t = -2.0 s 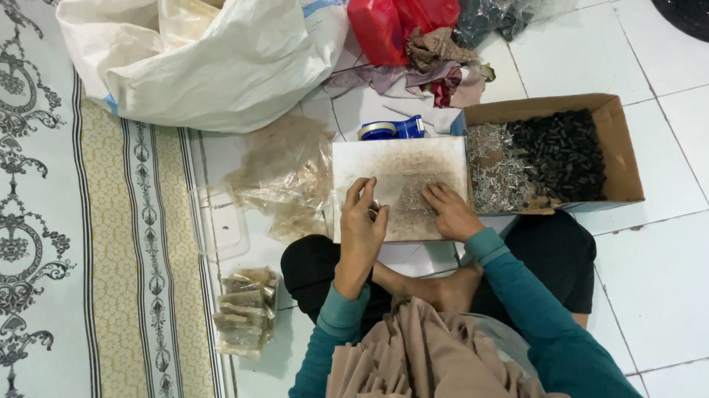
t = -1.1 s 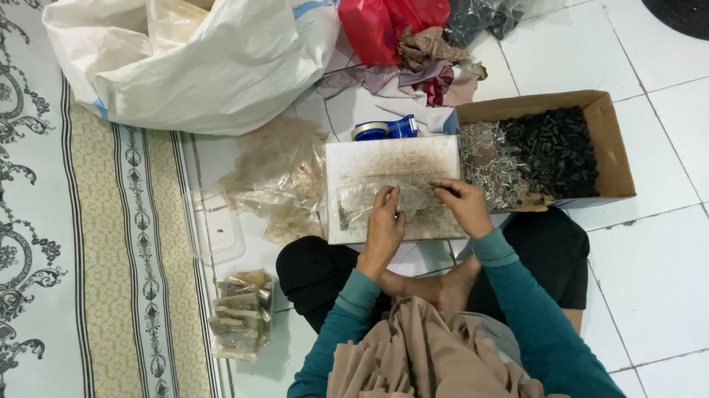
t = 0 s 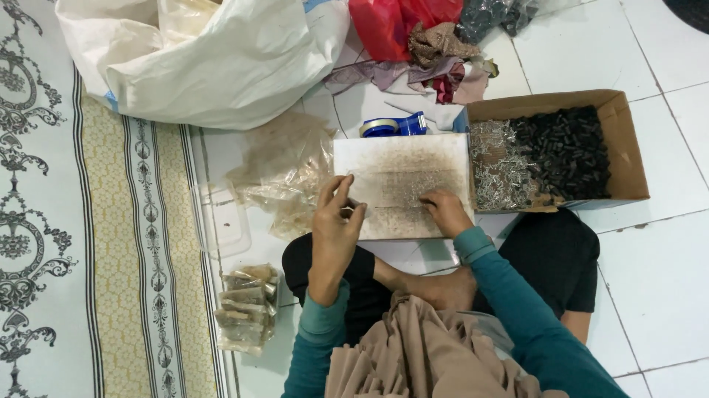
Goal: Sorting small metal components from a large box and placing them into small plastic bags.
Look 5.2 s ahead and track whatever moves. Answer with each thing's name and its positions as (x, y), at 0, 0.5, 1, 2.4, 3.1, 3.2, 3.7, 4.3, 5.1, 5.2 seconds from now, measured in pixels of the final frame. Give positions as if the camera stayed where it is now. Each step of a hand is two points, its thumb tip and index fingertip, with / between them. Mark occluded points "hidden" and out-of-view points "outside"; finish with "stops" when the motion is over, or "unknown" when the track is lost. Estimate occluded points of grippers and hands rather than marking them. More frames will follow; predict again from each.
small clear plastic bag: (360, 193) (384, 196) (380, 193) (389, 185) (382, 198) (380, 196) (370, 186) (409, 178) (410, 169) (411, 167)
left hand: (363, 206)/(349, 173) (407, 208)/(406, 180) (388, 200)/(381, 169) (389, 197)/(381, 157) (369, 193)/(386, 161) (368, 188)/(386, 156) (342, 163)/(347, 139) (379, 222)/(374, 204) stops
right hand: (428, 204)/(421, 196) (441, 189)/(444, 163) (436, 203)/(448, 201) (441, 203)/(440, 194) (407, 180)/(407, 175) (392, 172)/(389, 169) (373, 182)/(377, 176) (442, 129)/(448, 106) (428, 114)/(436, 106) (433, 106)/(439, 102)

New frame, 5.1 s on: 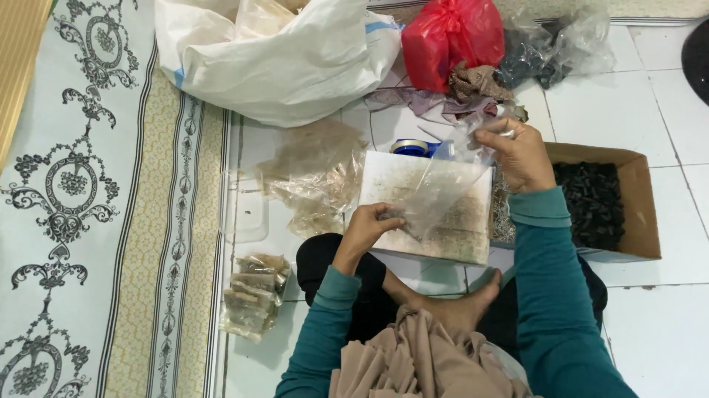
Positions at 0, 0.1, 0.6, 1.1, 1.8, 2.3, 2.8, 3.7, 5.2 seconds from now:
small clear plastic bag: (443, 184) (444, 182) (441, 166) (428, 156) (415, 234) (414, 236) (417, 226) (419, 212) (418, 206)
left hand: (405, 225)/(402, 210) (405, 225)/(402, 209) (403, 215)/(396, 209) (403, 187)/(402, 179) (424, 228)/(427, 207) (423, 230)/(426, 207) (409, 236)/(413, 224) (411, 224)/(421, 216) (404, 230)/(408, 226)
right hand: (472, 134)/(480, 128) (477, 128)/(483, 125) (471, 123)/(474, 119) (453, 125)/(457, 117) (410, 285)/(406, 272) (439, 269)/(412, 244) (438, 243)/(425, 240) (430, 224)/(440, 216) (418, 236)/(421, 218)

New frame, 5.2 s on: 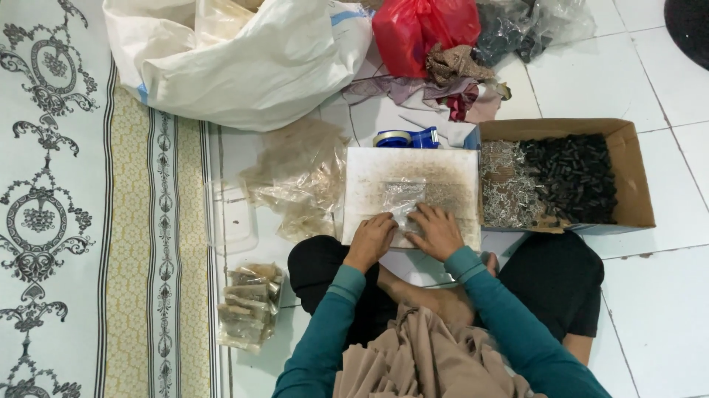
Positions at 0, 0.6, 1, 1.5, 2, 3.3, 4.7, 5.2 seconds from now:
left hand: (393, 230)/(396, 225) (383, 204)/(383, 196) (393, 208)/(397, 206) (395, 216)/(397, 212) (387, 209)/(393, 205) (394, 205)/(398, 203) (388, 200)/(393, 199) (387, 198)/(392, 198)
right hand: (408, 234)/(409, 216) (416, 211)/(420, 197) (419, 209)/(416, 205) (415, 216)/(419, 212) (420, 211)/(423, 205) (417, 201)/(423, 199) (429, 138)/(432, 139) (443, 139)/(447, 140)

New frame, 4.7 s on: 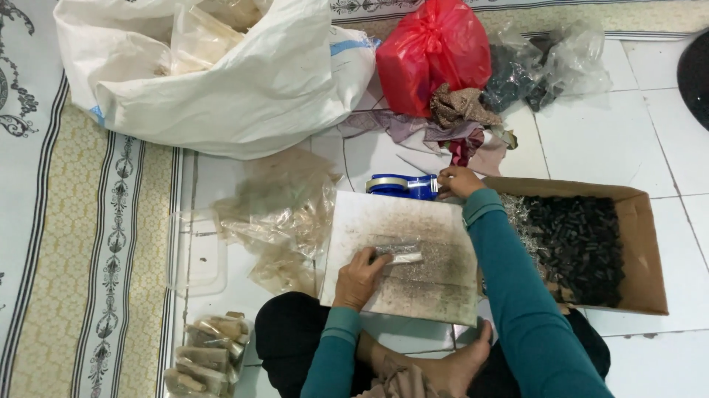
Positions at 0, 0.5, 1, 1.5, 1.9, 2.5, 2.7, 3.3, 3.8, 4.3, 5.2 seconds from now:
small clear plastic bag: (398, 253) (400, 250) (401, 251) (397, 259) (398, 254) (378, 279) (346, 326) outside outside outside outside
left hand: (383, 260)/(390, 258) (382, 257)/(388, 256) (387, 255)/(392, 254) (386, 256)/(391, 255) (385, 257)/(390, 254) (379, 275)/(380, 267) (340, 280)/(351, 268) (227, 377)/(214, 358) (174, 392)/(148, 391) (188, 386)/(166, 376) (212, 371)/(188, 357)
right hand: (432, 186)/(435, 185) (446, 183)/(449, 183) (418, 237)/(420, 235) (411, 250)/(415, 248) (406, 244)/(423, 227) (404, 247)/(411, 242) (361, 293)/(356, 293) (251, 380)/(247, 367) (192, 392)/(181, 395) (207, 385)/(198, 378) (222, 379)/(199, 374)

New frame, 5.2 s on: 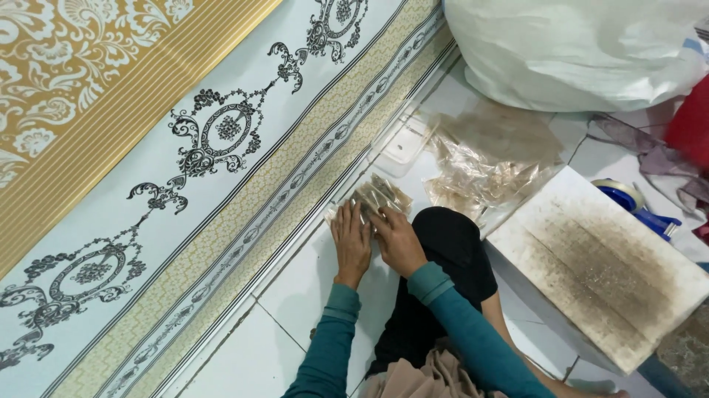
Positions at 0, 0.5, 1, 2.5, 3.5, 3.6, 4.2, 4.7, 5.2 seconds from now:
small clear plastic bag: (363, 213) (364, 212) (366, 216) hidden (347, 225) stops
left hand: (368, 223)/(359, 201) (360, 218)/(346, 197) (409, 223)/(397, 195) (622, 281)/(634, 259) outside outside outside (695, 330)/(696, 299) outside
right hand: (376, 232)/(368, 215) (380, 233)/(372, 212) (434, 233)/(435, 209) (675, 191)/(673, 189) outside outside outside/(672, 360) outside/(685, 344) (644, 357)/(616, 330)

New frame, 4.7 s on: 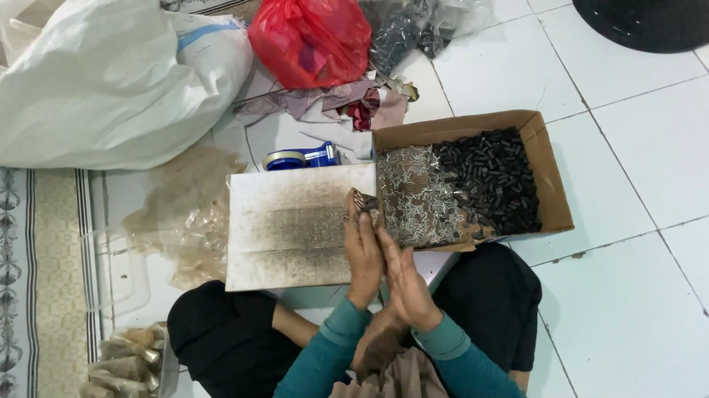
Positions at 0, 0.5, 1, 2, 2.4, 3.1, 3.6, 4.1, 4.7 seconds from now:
brown patterned rag: (367, 207) (350, 103) (360, 96) (354, 106) stops
left hand: (363, 220)/(352, 195) (352, 112)/(349, 92) (363, 125)/(353, 108) (428, 230)/(428, 222) (423, 228)/(423, 219) (418, 225)/(419, 211) (421, 224)/(420, 209) (424, 219)/(424, 208) (418, 218)/(421, 207)
right hand: (410, 246)/(380, 226) (369, 260)/(352, 253) (357, 272)/(343, 264) (455, 197)/(448, 184) (453, 200)/(453, 193) (455, 221)/(456, 217) (451, 218)/(452, 215) (433, 215)/(431, 211) (429, 214)/(430, 204)

